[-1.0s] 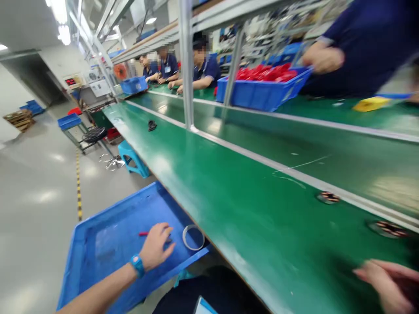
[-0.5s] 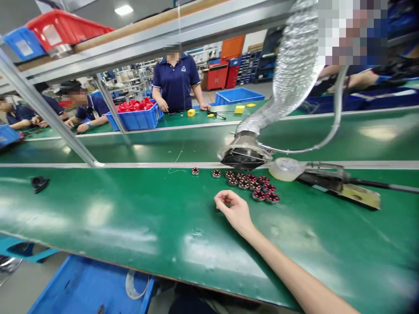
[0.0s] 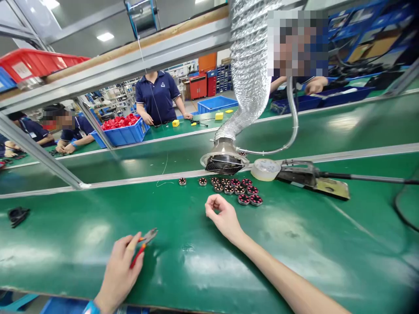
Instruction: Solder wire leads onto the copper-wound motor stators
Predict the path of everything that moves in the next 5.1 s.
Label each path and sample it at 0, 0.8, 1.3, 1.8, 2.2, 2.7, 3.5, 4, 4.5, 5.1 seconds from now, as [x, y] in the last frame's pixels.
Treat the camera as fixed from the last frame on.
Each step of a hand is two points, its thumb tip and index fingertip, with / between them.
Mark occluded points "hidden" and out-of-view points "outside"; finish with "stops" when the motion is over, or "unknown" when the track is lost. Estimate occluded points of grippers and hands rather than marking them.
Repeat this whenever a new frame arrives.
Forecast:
red-handled cutting pliers: [142, 244] [174, 226] [174, 226] [174, 226] [174, 226] [172, 229] [184, 206] [186, 209] stops
left hand: [138, 251]/[141, 233] [205, 160]/[204, 148] unknown
right hand: [207, 206]/[208, 207] [203, 201]/[206, 202] [203, 203]/[205, 201] [204, 203]/[205, 202] [204, 203]/[206, 202] [204, 203]/[206, 203] [200, 199]/[199, 203] [199, 201]/[199, 204] stops

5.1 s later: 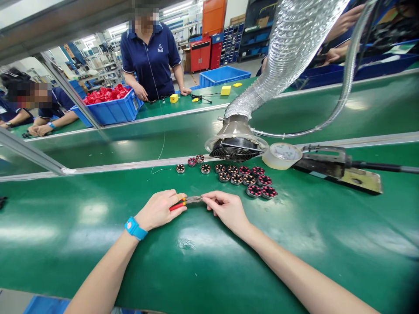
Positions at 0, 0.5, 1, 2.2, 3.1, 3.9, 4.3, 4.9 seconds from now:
red-handled cutting pliers: [183, 202] [183, 202] [185, 203] [188, 204] [164, 181] [191, 200] [192, 202] [172, 185]
left hand: [186, 208]/[187, 198] [186, 206]/[186, 198] [189, 209]/[191, 194] [189, 208]/[191, 195] [168, 186]/[166, 175] [194, 208]/[193, 190] [194, 209]/[193, 193] [175, 191]/[173, 180]
right hand: [203, 197]/[200, 199] [203, 197]/[201, 200] [205, 198]/[202, 199] [208, 200]/[204, 200] [207, 198]/[211, 202] [208, 198]/[205, 198] stops

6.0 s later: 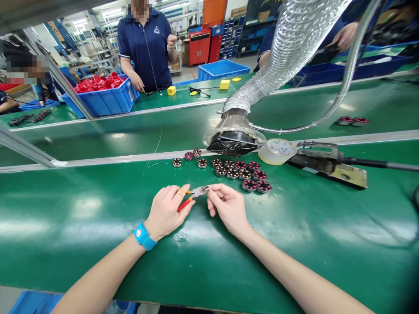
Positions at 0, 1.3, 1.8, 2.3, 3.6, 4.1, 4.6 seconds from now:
red-handled cutting pliers: [191, 196] [174, 184] [116, 162] [120, 163] hidden hidden hidden
copper-wound motor stator: [344, 120] [344, 120] [344, 120] [344, 120] hidden [386, 91] [298, 135]
left hand: [192, 202]/[190, 186] [179, 189]/[177, 180] [121, 164]/[112, 165] [129, 171]/[126, 165] unknown
right hand: [206, 189]/[204, 191] [207, 189]/[203, 184] [218, 177]/[206, 180] [327, 206]/[309, 220] [418, 226]/[409, 236] [407, 216]/[392, 222] [387, 213]/[360, 198]

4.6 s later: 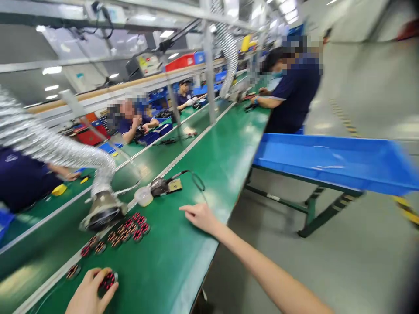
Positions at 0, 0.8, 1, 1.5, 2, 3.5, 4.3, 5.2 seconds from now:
copper-wound motor stator: [145, 197] [96, 302] [98, 307] [102, 293] [100, 294] [101, 303] [100, 297] [109, 267]
right hand: [189, 212]/[181, 212] [96, 294]/[95, 296] [95, 298]/[94, 303] [99, 302]/[105, 284] [99, 303]/[101, 285] outside/[95, 298] [96, 301]/[95, 293] [108, 266]/[113, 270]

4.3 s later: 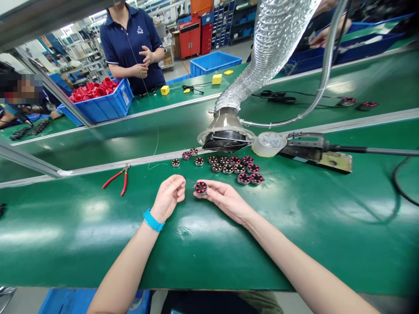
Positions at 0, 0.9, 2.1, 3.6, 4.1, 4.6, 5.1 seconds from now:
copper-wound motor stator: [200, 188] [206, 171] stops
left hand: [186, 180]/[186, 184] [208, 177]/[206, 166] [194, 191]/[195, 184] [192, 187]/[188, 189] [191, 184]/[187, 188] [196, 184]/[192, 188] [197, 190]/[192, 191]
right hand: [206, 191]/[198, 182] [222, 174]/[217, 178] [201, 191]/[197, 187] [202, 187]/[198, 185] stops

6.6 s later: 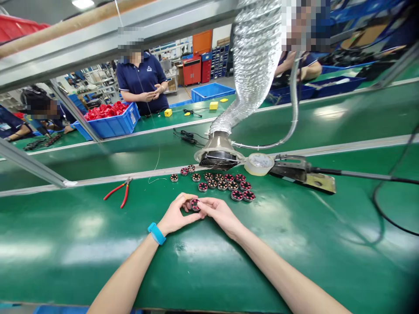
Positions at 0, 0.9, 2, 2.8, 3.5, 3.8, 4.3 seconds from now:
copper-wound motor stator: [184, 171] [184, 171] [183, 169] [183, 182] [200, 208] [199, 211] [202, 206]
copper-wound motor stator: [194, 205] [218, 202] [226, 194] stops
left hand: [199, 215]/[197, 199] [219, 208]/[211, 201] [185, 167]/[180, 168] [188, 186]/[189, 174] [196, 204]/[196, 201] [194, 201]/[193, 206] [200, 207]/[194, 206]
right hand: [197, 203]/[193, 203] [192, 232]/[193, 234] [191, 229]/[192, 234] [198, 208]/[195, 211] [199, 203]/[197, 201] [197, 206]/[196, 204] [201, 201]/[198, 202]

